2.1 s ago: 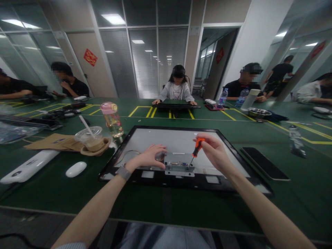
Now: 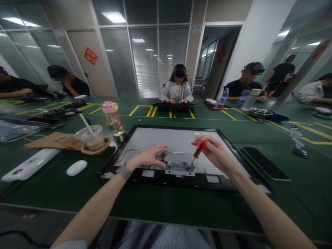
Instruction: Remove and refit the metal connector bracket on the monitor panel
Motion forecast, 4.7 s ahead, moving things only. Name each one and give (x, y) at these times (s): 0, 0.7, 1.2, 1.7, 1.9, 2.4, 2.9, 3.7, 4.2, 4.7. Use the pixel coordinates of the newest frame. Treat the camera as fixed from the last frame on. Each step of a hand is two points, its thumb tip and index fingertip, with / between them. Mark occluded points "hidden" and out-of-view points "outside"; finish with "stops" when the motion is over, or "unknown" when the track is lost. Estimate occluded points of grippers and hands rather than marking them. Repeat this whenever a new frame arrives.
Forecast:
right hand: (205, 142)/(200, 142) (202, 143)/(198, 137) (201, 141)/(198, 136) (200, 142)/(197, 137) (205, 140)/(198, 134) (207, 140)/(198, 134) (206, 141)/(198, 134) (199, 142)/(197, 140) (203, 140)/(198, 138) (206, 139)/(202, 143)

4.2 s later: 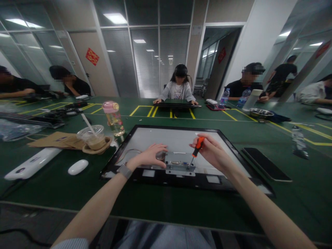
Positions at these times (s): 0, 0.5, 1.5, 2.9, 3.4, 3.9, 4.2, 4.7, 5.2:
right hand: (204, 140)/(198, 138) (206, 139)/(202, 143) (206, 138)/(201, 137) (207, 140)/(201, 137) (203, 142)/(202, 139) (203, 140)/(202, 138) (206, 140)/(200, 135) (202, 143)/(201, 138) (206, 141)/(205, 141)

